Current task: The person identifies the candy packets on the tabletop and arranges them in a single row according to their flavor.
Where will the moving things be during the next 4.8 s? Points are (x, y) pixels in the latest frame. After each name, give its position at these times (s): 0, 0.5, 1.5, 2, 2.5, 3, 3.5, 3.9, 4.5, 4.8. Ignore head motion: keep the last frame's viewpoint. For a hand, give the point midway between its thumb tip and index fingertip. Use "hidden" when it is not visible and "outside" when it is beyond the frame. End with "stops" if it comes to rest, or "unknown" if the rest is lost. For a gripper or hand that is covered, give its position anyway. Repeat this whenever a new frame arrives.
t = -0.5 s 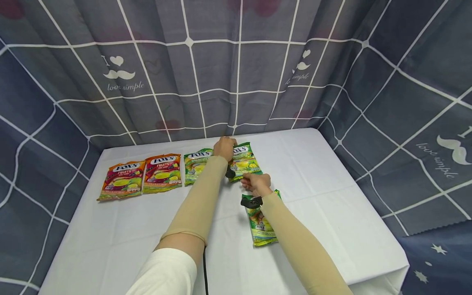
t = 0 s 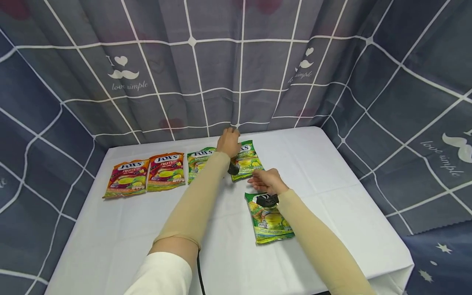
green Fox's candy packet: (269, 217) (269, 217) (269, 217) (269, 217) (270, 217) (271, 217) (271, 216) (272, 214) (277, 201) (279, 192)
left hand: (238, 139) (242, 140) (248, 200) (247, 219) (253, 226) (254, 225) (254, 223) (256, 222) (262, 206) (263, 197)
right hand: (251, 175) (260, 179) (285, 199) (288, 208) (285, 215) (286, 215) (285, 214) (288, 212) (294, 201) (294, 191)

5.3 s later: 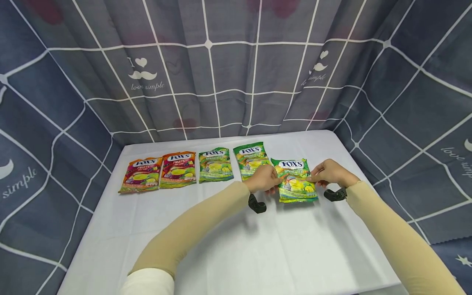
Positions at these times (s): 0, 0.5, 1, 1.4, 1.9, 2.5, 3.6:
green Fox's candy packet: (294, 180) (297, 168) (297, 161) (296, 157) stops
left hand: (279, 185) (283, 174) (285, 165) (283, 160) (281, 158) (280, 160) (276, 149)
right hand: (309, 181) (312, 170) (312, 162) (310, 158) (307, 155) (306, 155) (305, 143)

